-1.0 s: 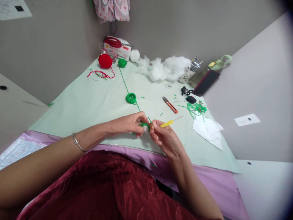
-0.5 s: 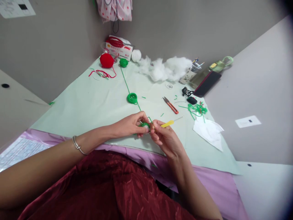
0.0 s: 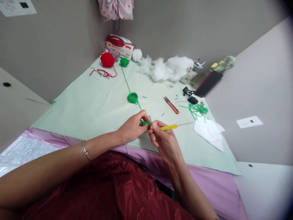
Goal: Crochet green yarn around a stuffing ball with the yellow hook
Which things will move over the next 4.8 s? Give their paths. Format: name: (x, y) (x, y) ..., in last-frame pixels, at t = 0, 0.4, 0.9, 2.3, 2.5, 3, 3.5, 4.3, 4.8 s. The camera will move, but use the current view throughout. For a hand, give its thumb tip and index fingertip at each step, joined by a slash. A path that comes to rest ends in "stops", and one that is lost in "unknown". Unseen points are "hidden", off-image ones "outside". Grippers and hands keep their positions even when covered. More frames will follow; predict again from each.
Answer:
yellow crochet hook: (168, 127) (169, 127) (169, 129) (174, 141) (175, 144) (171, 140) (168, 141) (179, 137) (176, 136)
green crocheted ball with stuffing: (145, 125) (146, 126) (147, 127) (150, 135) (152, 139) (150, 133) (148, 135) (161, 130) (158, 126)
left hand: (150, 127)/(147, 124) (150, 129)/(147, 124) (152, 129)/(147, 123) (155, 134)/(149, 130) (160, 136)/(152, 133) (158, 128)/(155, 127) (156, 131)/(149, 131) unknown
right hand: (151, 122)/(152, 130) (152, 124)/(153, 131) (152, 124)/(153, 132) (162, 132)/(151, 130) (157, 136)/(152, 130) (153, 131)/(151, 125) (150, 132)/(147, 126) (163, 128)/(160, 123) (159, 126)/(158, 121)

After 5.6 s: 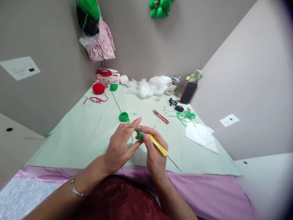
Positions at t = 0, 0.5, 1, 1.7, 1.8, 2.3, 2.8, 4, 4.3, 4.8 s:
yellow crochet hook: (158, 145) (157, 147) (157, 152) (157, 157) (157, 159) (157, 158) (158, 157) (166, 145) (169, 150) (168, 140)
green crocheted ball with stuffing: (141, 136) (140, 136) (141, 139) (140, 138) (141, 139) (139, 141) (139, 142) (140, 148) (139, 148) (141, 152)
left hand: (141, 139)/(143, 120) (140, 141)/(141, 129) (143, 142)/(140, 124) (141, 142)/(139, 127) (141, 143)/(140, 136) (140, 145)/(140, 139) (142, 148)/(139, 129) (140, 151)/(139, 120) (140, 151)/(138, 120) (141, 155)/(143, 126)
right hand: (144, 135)/(140, 132) (147, 138)/(145, 131) (147, 139)/(145, 135) (146, 143)/(144, 139) (146, 144)/(144, 141) (145, 144)/(142, 142) (144, 145)/(143, 143) (156, 142)/(151, 144) (153, 146)/(148, 146) (162, 141)/(156, 145)

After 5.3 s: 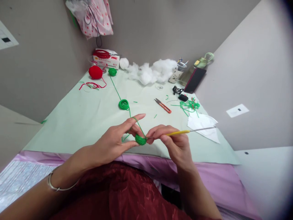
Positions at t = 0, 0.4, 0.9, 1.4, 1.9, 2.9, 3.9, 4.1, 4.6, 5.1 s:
yellow crochet hook: (176, 133) (154, 165) (176, 160) (181, 147) (183, 137) (182, 141) (177, 136) (179, 137) (175, 136) (180, 140)
green crocheted ball with stuffing: (141, 140) (142, 134) (143, 140) (145, 143) (140, 144) (141, 142) (142, 144) (140, 143) (142, 145) (140, 141)
left hand: (139, 142)/(147, 116) (144, 138)/(139, 111) (146, 146)/(139, 110) (147, 149)/(144, 116) (139, 149)/(143, 116) (140, 147)/(147, 122) (140, 145)/(149, 125) (139, 144)/(148, 124) (140, 149)/(147, 124) (138, 142)/(145, 129)
right hand: (161, 135)/(153, 140) (148, 144)/(141, 142) (154, 145)/(147, 142) (161, 142)/(156, 139) (168, 139)/(162, 139) (167, 139)/(160, 137) (169, 136)/(164, 138) (167, 137)/(162, 138) (167, 137)/(162, 139) (166, 135)/(161, 134)

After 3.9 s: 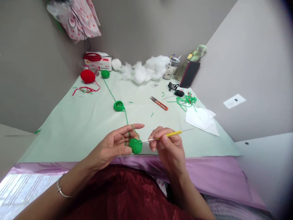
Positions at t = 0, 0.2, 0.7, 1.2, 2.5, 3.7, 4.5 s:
yellow crochet hook: (170, 134) (172, 136) (168, 134) (174, 138) (177, 141) (180, 145) (176, 142)
green crocheted ball with stuffing: (136, 145) (134, 145) (136, 147) (135, 142) (135, 143) (134, 139) (134, 140)
left hand: (133, 148)/(142, 126) (132, 147)/(141, 124) (134, 151)/(140, 125) (132, 143)/(139, 129) (133, 144)/(139, 136) (130, 139)/(138, 133) (131, 139)/(139, 134)

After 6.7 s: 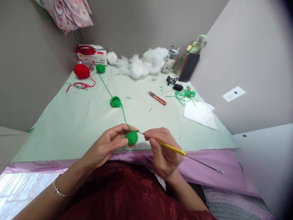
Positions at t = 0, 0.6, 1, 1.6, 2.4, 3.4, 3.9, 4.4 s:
yellow crochet hook: (171, 147) (170, 147) (169, 150) (166, 140) (166, 133) (163, 126) (164, 154) (164, 158)
green crocheted ball with stuffing: (131, 138) (131, 138) (133, 140) (135, 143) (134, 140) (134, 142) (133, 139) (134, 142)
left hand: (128, 139)/(135, 131) (127, 139)/(135, 131) (130, 142)/(139, 127) (133, 147)/(136, 116) (132, 145)/(134, 113) (133, 147)/(135, 114) (134, 143)/(133, 113) (136, 146)/(136, 118)
right hand: (151, 140)/(144, 137) (151, 139)/(144, 137) (150, 138)/(143, 136) (148, 137)/(141, 137) (148, 131)/(143, 131) (152, 131)/(146, 132) (143, 143)/(134, 140) (144, 145)/(136, 144)

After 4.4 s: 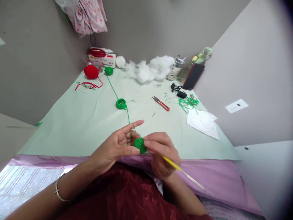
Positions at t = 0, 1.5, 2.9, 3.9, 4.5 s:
yellow crochet hook: (170, 163) (179, 138) (170, 139) (149, 166) (173, 132)
green crocheted ball with stuffing: (140, 145) (137, 140) (139, 142) (138, 138) (138, 144)
left hand: (142, 149)/(143, 121) (137, 144)/(140, 131) (139, 147)/(138, 115) (140, 142)/(136, 116) (139, 148)/(144, 124)
right hand: (150, 149)/(144, 147) (164, 136)/(158, 136) (155, 138)/(149, 138) (143, 148)/(133, 147) (162, 132)/(155, 135)

